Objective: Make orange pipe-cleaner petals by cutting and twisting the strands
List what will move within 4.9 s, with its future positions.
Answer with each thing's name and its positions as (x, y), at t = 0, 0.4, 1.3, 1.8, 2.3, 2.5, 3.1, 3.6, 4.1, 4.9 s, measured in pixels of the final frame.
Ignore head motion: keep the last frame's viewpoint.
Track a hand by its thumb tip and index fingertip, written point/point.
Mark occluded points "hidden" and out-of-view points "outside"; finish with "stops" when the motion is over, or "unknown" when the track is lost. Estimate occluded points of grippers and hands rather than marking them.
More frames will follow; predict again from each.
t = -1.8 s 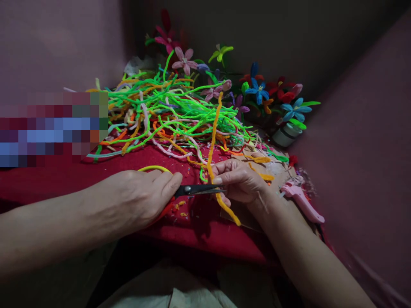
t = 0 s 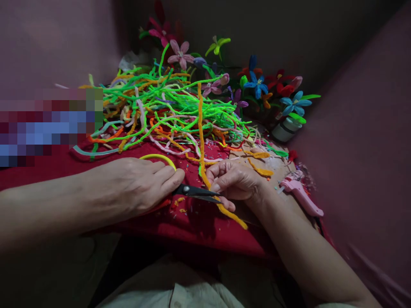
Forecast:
scissors with yellow and red handles: (182, 189) (182, 191) (165, 138) stops
orange pipe cleaner: (202, 158) (203, 159) (247, 125) (301, 141) (289, 135) (267, 134) (266, 137) (262, 136) (275, 138) (272, 135)
left hand: (165, 179)/(176, 186) (161, 183)/(169, 193) (161, 144)/(156, 142) (225, 158)/(217, 160) (220, 156)/(212, 158) (219, 153)/(211, 161) (214, 156)/(209, 161) stops
right hand: (213, 190)/(213, 188) (213, 190)/(215, 188) (217, 155)/(221, 149) (220, 147)/(223, 142) (222, 147)/(223, 145) (220, 148)/(223, 146) (218, 150)/(219, 148) (218, 150)/(218, 149) (217, 151)/(220, 150) (217, 156)/(222, 148)

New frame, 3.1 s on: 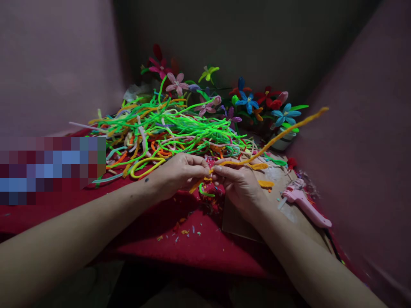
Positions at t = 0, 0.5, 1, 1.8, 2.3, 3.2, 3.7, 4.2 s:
orange pipe cleaner: (258, 153) (254, 153) (266, 154) (263, 152) (258, 152) (245, 144) (238, 165) (240, 170)
left hand: (212, 174)/(207, 179) (211, 176)/(208, 180) (209, 176)/(206, 178) (211, 177)/(209, 179) (208, 178)/(205, 181) (215, 192)/(204, 194) (204, 194)/(197, 195) (200, 196)/(194, 199)
right hand: (215, 169)/(216, 167) (215, 169)/(216, 168) (214, 170)/(217, 168) (214, 175)/(218, 167) (213, 174)/(218, 168) (232, 151)/(232, 158) (263, 136)/(261, 141) (285, 132)/(281, 133)

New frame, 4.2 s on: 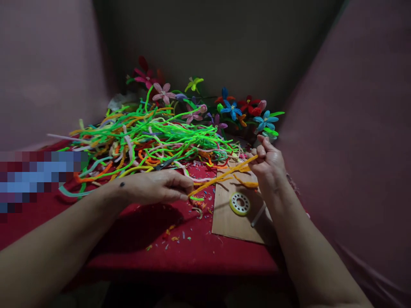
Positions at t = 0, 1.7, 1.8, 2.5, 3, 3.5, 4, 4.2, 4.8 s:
orange pipe cleaner: (226, 174) (229, 155) (229, 157) (211, 158) (201, 169) (200, 160) (194, 160) stops
left hand: (188, 201)/(183, 204) (231, 212)/(219, 214) (224, 185)/(214, 196) (204, 158)/(203, 157) (205, 160)/(204, 168) (206, 167)/(208, 172) (200, 157)/(199, 164) (199, 157)/(196, 166) (198, 157)/(191, 165)
right hand: (264, 137)/(260, 138) (222, 155)/(218, 151) (220, 156)/(216, 153) (215, 163)/(218, 156) (201, 172)/(197, 179) (196, 173)/(193, 188) (199, 172)/(199, 174) (199, 172)/(199, 175) (194, 177)/(199, 186)

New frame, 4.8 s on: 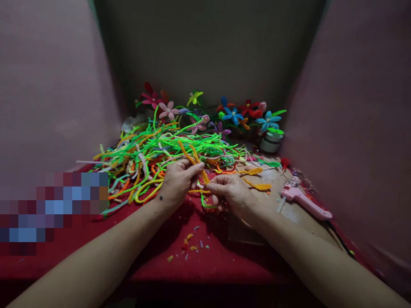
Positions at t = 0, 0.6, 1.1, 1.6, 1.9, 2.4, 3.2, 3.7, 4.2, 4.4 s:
left hand: (206, 165)/(201, 173) (192, 153)/(187, 158) (211, 174)/(205, 181) (209, 169)/(202, 175) (209, 168)/(200, 174) (207, 169)/(201, 175) (210, 174)/(206, 181) stops

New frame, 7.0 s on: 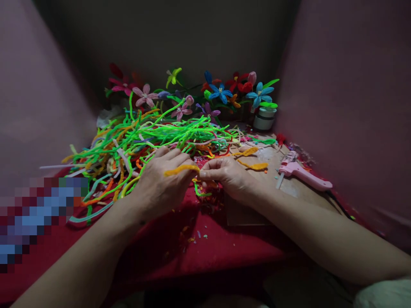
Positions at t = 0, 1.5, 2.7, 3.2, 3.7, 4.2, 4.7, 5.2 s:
orange pipe cleaner: (195, 169) (194, 164) (195, 172) (193, 173) (197, 176) (199, 177) (196, 179) (195, 178)
left hand: (195, 174)/(194, 178) (196, 166)/(189, 176) (194, 168)/(191, 178) (195, 168)/(192, 178) (193, 165)/(192, 175) (196, 167)/(193, 178) (192, 167)/(187, 180) (198, 165)/(195, 175)
right hand: (199, 177)/(204, 182) (195, 174)/(197, 181) (193, 176)/(201, 189) (191, 177)/(198, 188) (191, 179)/(198, 189) (191, 181)/(199, 193) (193, 185)/(201, 196) (188, 187)/(198, 195)

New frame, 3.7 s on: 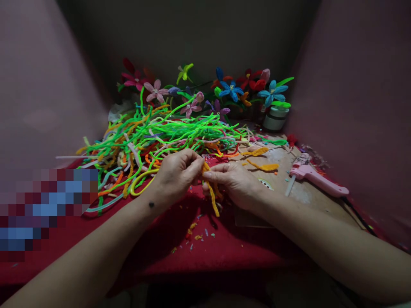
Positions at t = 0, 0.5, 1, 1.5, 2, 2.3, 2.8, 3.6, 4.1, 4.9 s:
orange pipe cleaner: (207, 174) (209, 175) (205, 176) (205, 175) (201, 177) (200, 180) (211, 160) (215, 158) (213, 162) (212, 166)
left hand: (204, 162)/(202, 172) (207, 164)/(202, 175) (202, 164)/(196, 177) (209, 162)/(204, 172) (202, 159)/(196, 171) (208, 164)/(202, 174) (208, 165)/(210, 160) (212, 163)/(209, 159) (216, 172)/(211, 165) (216, 176)/(211, 163)
right hand: (201, 175)/(208, 186) (201, 178)/(209, 191) (202, 182)/(211, 194) (198, 184)/(207, 193) (194, 190)/(201, 196) (200, 178)/(200, 181) (211, 163)/(212, 166) (213, 163)/(219, 165) (211, 172)/(216, 171) (214, 177)/(218, 172)

